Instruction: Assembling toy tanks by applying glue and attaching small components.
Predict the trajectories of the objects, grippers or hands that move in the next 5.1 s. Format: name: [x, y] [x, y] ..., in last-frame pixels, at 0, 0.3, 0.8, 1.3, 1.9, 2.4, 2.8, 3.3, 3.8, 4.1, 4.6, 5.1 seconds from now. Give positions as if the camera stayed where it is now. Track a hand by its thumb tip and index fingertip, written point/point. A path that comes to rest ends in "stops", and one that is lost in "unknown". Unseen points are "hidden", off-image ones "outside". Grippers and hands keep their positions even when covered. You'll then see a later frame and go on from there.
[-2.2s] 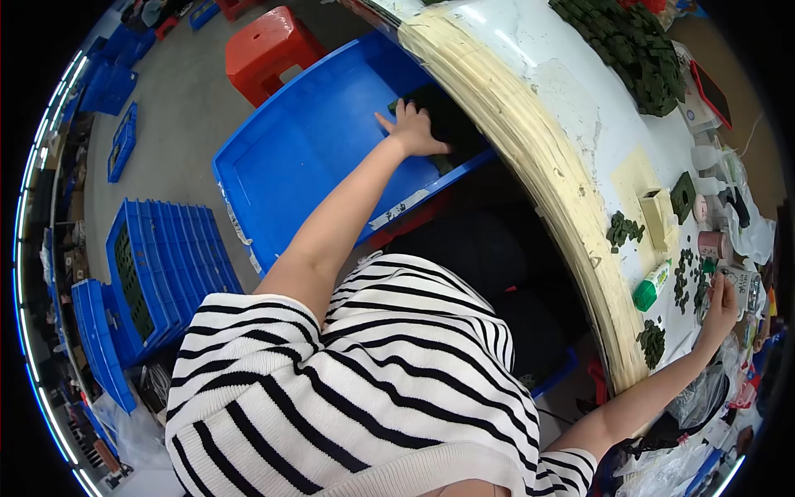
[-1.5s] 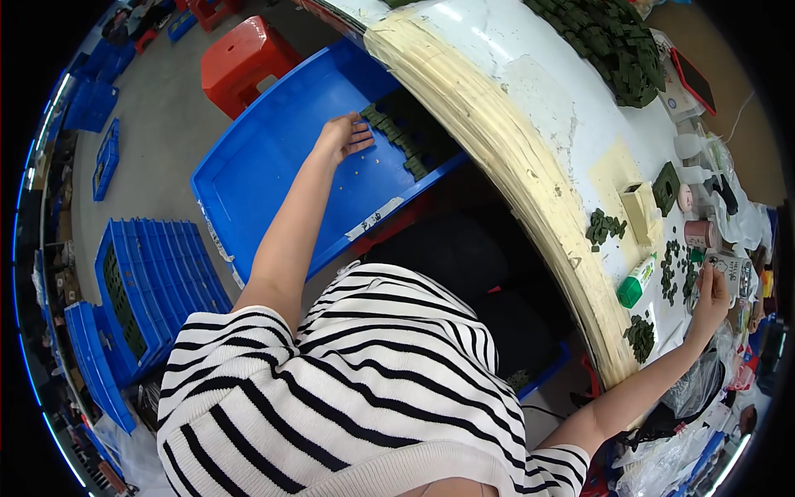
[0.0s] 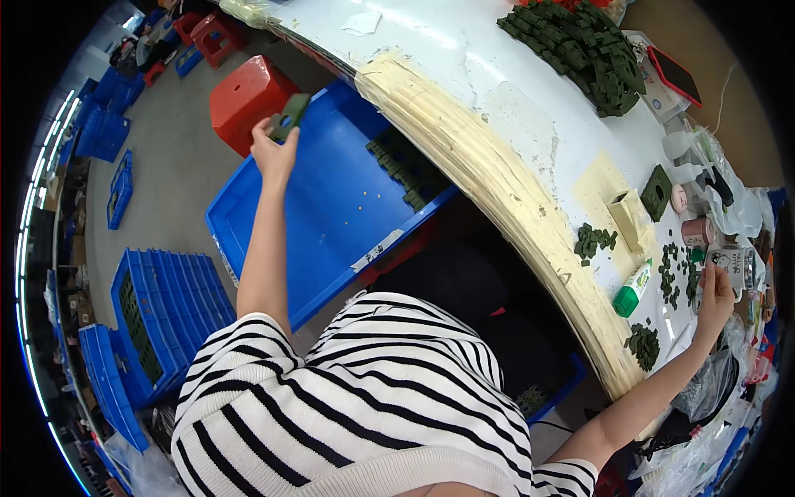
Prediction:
blue plastic tray: [325, 205] [325, 205] [325, 205] [302, 228] [257, 217] [195, 205] [190, 205] [194, 203] [208, 194] [217, 191] [218, 197] [197, 213]
green toy tank hull: [289, 117] [356, 125] [372, 129] [372, 129] [299, 116] [210, 123] [204, 125] [215, 118] hidden hidden hidden [222, 129]
left hand: [295, 128]/[267, 121] [353, 138]/[338, 120] [222, 176]/[188, 187] [234, 259]/[236, 255] [190, 262]/[195, 261] [171, 266]/[173, 266] [168, 265]/[170, 266] [169, 258]/[171, 258] [177, 238]/[179, 239] [182, 230]/[184, 232] [179, 235]/[182, 236] [171, 254]/[173, 255]
right hand: [712, 268]/[708, 267] [725, 319]/[722, 308] [453, 228]/[453, 220] [443, 189]/[440, 183] [396, 180]/[389, 168] [472, 212]/[473, 204] [529, 211]/[540, 182] [520, 212]/[539, 181] [525, 208]/[541, 184] [525, 211]/[540, 188] [523, 211]/[536, 188] unknown

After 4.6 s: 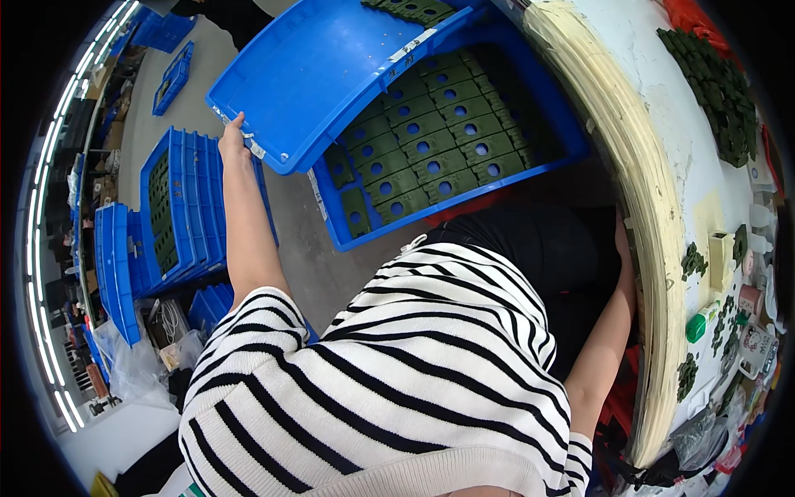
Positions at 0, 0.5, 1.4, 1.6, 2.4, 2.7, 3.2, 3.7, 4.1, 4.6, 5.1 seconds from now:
blue plastic tray: [329, 65] [298, 74] [313, 75] [320, 75] [352, 72] [360, 76] [389, 96] [414, 118] [415, 123] [417, 124] [490, 125]
green toy tank hull: hidden [341, 7] [359, 4] [365, 5] [406, 3] [416, 6] [459, 28] [498, 54] [499, 65] [501, 67] hidden
left hand: [243, 112]/[244, 116] [226, 132]/[227, 135] [229, 122]/[231, 125] [231, 124]/[234, 127] [253, 117]/[257, 120] [260, 118]/[263, 121] [279, 127]/[283, 130] [297, 139]/[302, 141] [300, 152]/[302, 149] [302, 148]/[278, 144] [601, 156]/[624, 112]

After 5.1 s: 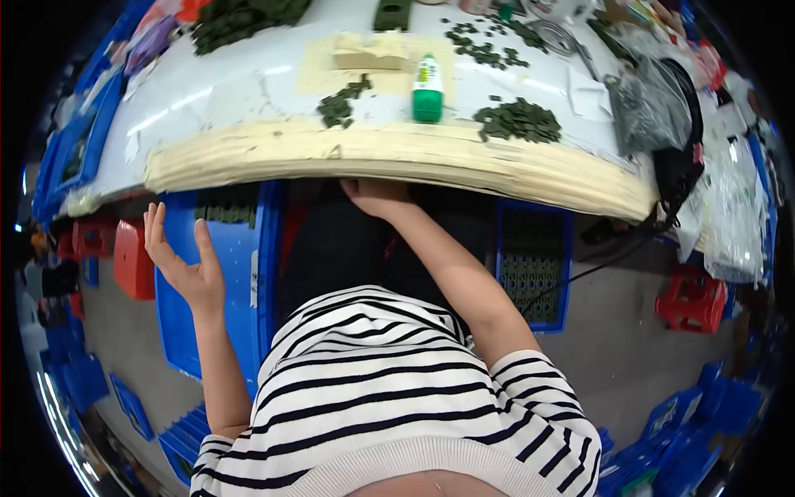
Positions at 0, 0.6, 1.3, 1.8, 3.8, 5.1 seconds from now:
white and green glue bottle: [427, 91] [427, 91] [427, 91] [427, 91] hidden outside
left hand: [198, 221]/[162, 205] [275, 93]/[253, 67] [280, 100]/[269, 87] [283, 94]/[271, 84] outside [356, 53]/outside
right hand: [342, 177]/[350, 150] [395, 165]/[401, 142] [309, 198]/[301, 177] [348, 203]/[335, 179] unknown

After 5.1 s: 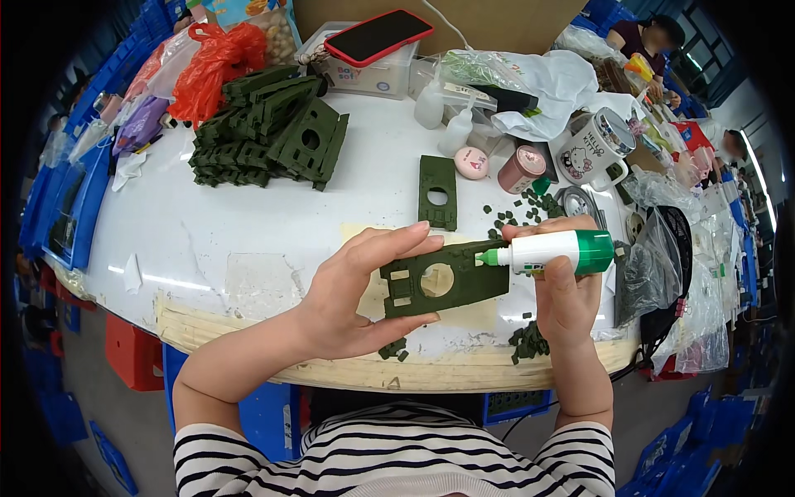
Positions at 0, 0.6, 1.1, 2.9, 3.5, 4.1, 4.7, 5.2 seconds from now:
white and green glue bottle: [553, 252] [554, 254] [553, 254] [552, 257] [557, 252] [563, 264] [517, 284] [515, 285]
green toy tank hull: [447, 277] [447, 279] [446, 279] hidden [446, 276] [422, 294] [440, 339] [440, 339]
right hand: [555, 261]/[547, 231] [555, 264]/[547, 230] [554, 263]/[547, 232] [554, 264]/[547, 233] [573, 257]/[556, 229] [596, 276]/[550, 240] [527, 305]/[509, 256] [521, 306]/[508, 253]

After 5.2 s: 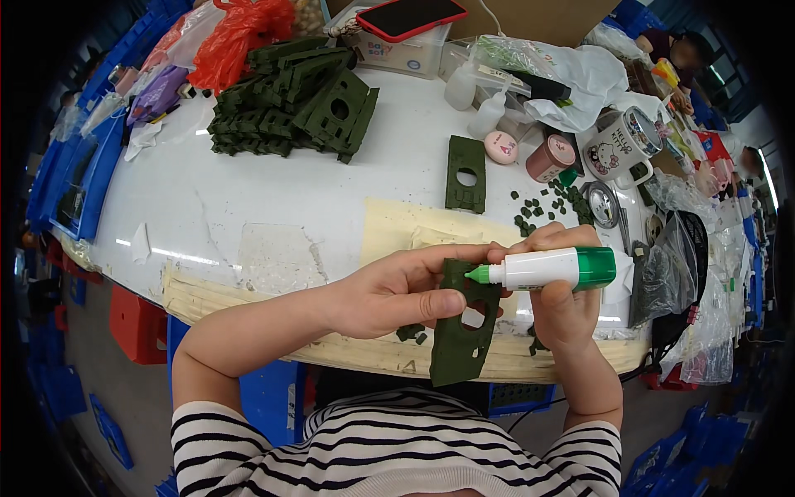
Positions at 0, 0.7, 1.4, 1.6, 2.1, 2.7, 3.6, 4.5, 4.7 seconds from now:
white and green glue bottle: [548, 270] [547, 269] [548, 275] [546, 276] [545, 277] [578, 260] stops
right hand: [555, 291]/[542, 237] [555, 291]/[543, 240] [553, 297]/[539, 245] [544, 299]/[535, 248] [542, 303]/[534, 247] [605, 272]/[566, 234] [588, 271]/[563, 235] [592, 272]/[565, 236] [598, 271]/[563, 235]

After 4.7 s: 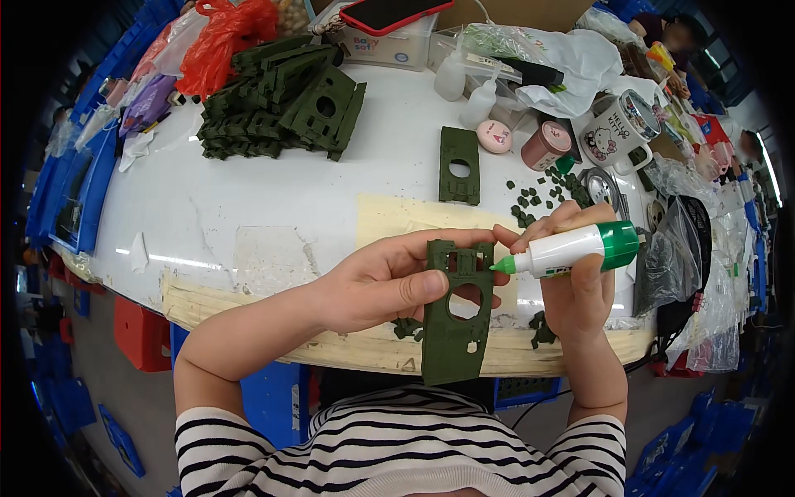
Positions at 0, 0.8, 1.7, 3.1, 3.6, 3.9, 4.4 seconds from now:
white and green glue bottle: [571, 250] [567, 254] [580, 263] [553, 288] [588, 247] stops
green toy tank hull: [457, 311] hidden [423, 300] [439, 323] [322, 242] [269, 222] [253, 221]
right hand: [598, 262]/[561, 225] [585, 273]/[557, 232] [615, 278]/[570, 233] [560, 311]/[542, 255] [633, 248]/[580, 221] [624, 250]/[573, 224] [622, 253]/[573, 226]

